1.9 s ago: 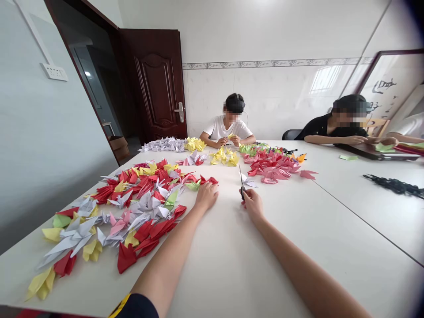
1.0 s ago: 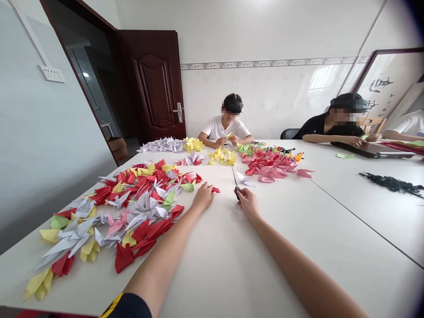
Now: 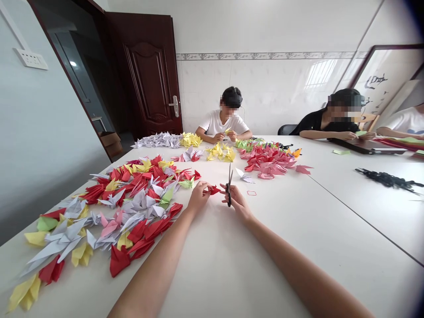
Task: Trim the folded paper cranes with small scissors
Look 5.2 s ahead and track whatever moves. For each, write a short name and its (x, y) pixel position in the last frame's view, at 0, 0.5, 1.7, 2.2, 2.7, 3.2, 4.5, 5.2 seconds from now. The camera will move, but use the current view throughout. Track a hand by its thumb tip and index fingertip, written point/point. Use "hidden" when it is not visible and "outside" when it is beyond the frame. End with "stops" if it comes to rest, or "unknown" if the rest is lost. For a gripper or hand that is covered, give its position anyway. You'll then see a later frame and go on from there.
small black-handled scissors: (229, 186) (231, 187) (221, 200) (217, 198) (217, 197) (218, 197) (216, 202) (216, 196)
red paper crane: (213, 190) (213, 191) (208, 187) (207, 187) (206, 186) (206, 186) (196, 182) (192, 179)
left hand: (210, 191)/(213, 191) (212, 193)/(210, 190) (211, 187)/(207, 186) (207, 186)/(206, 186) (207, 186)/(206, 186) (208, 186)/(206, 185) (195, 185)/(194, 184) (192, 179)/(189, 180)
right hand: (227, 195)/(224, 189) (227, 194)/(226, 192) (220, 201)/(221, 206) (219, 203)/(224, 209) (220, 203)/(225, 207) (220, 203)/(226, 206) (218, 207)/(219, 211) (218, 202)/(222, 206)

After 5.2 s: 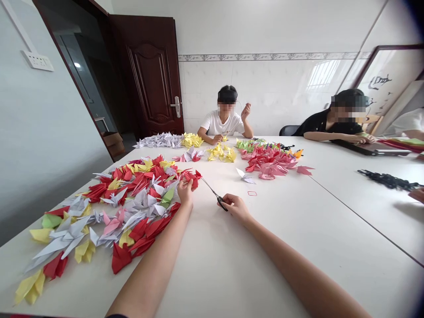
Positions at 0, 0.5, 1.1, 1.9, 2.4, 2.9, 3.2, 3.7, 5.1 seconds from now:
small black-handled scissors: (217, 195) (216, 199) (217, 194) (237, 184) (231, 187) (229, 187) (228, 188) (227, 189) hidden
red paper crane: (197, 175) (197, 175) (197, 175) (197, 175) (197, 175) (197, 176) (198, 176) (204, 185) (204, 188)
left hand: (193, 179)/(190, 180) (197, 178)/(196, 181) (193, 175)/(199, 182) (197, 184)/(197, 181) (205, 189)/(209, 180) (204, 186)/(197, 176) (205, 184)/(198, 176) (203, 185)/(208, 184) (203, 187)/(204, 189)
right hand: (219, 202)/(223, 206) (217, 205)/(221, 209) (221, 202)/(225, 204) (235, 186)/(238, 194) (230, 191)/(235, 197) (229, 193)/(234, 198) stops

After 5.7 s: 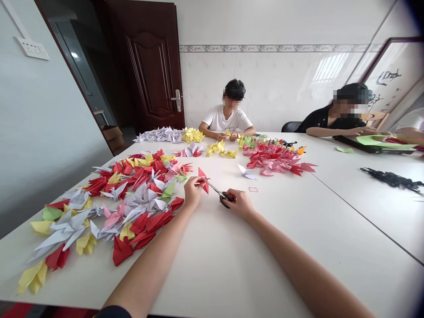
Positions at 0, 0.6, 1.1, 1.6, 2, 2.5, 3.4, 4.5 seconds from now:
red paper crane: (203, 181) (203, 182) (203, 181) (196, 177) (200, 179) (198, 179) (191, 177) (193, 179)
left hand: (202, 183)/(204, 177) (203, 183)/(203, 176) (203, 184)/(203, 176) (194, 182)/(197, 176) (194, 185)/(201, 177) (194, 184)/(199, 177) (193, 176)/(191, 178) (194, 178)/(191, 177)

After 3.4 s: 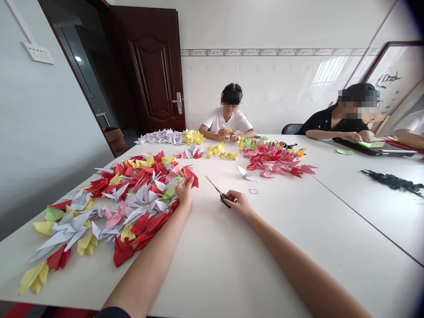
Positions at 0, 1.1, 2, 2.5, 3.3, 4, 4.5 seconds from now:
small black-handled scissors: (220, 193) (218, 196) (237, 183) (244, 181) (240, 183) (238, 182) (235, 185)
red paper crane: (191, 178) (194, 180) (226, 153) hidden hidden hidden hidden
red paper crane: hidden hidden hidden (186, 170) (186, 170) (186, 171) (208, 185)
left hand: (194, 177)/(192, 180) (195, 179)/(192, 178) (194, 175)/(195, 177) (196, 181)/(196, 181) (195, 187)/(182, 174) (191, 187)/(190, 176) (205, 189)/(209, 189)
right hand: (221, 199)/(227, 203) (221, 203)/(224, 206) (237, 188)/(240, 189) (241, 182)/(243, 193) (236, 185)/(241, 194) (235, 185)/(240, 194) (232, 188)/(237, 195)

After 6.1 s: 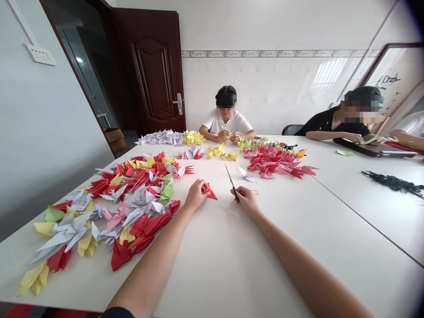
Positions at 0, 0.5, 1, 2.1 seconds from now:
small black-handled scissors: (234, 187) (234, 187) (229, 191) (219, 195)
left hand: (207, 193)/(207, 190) (207, 193)/(208, 186) (203, 189)/(207, 178) (206, 185)/(207, 181)
right hand: (231, 190)/(236, 196) (230, 190)/(236, 196) (227, 195)/(233, 200) (222, 204)/(228, 204)

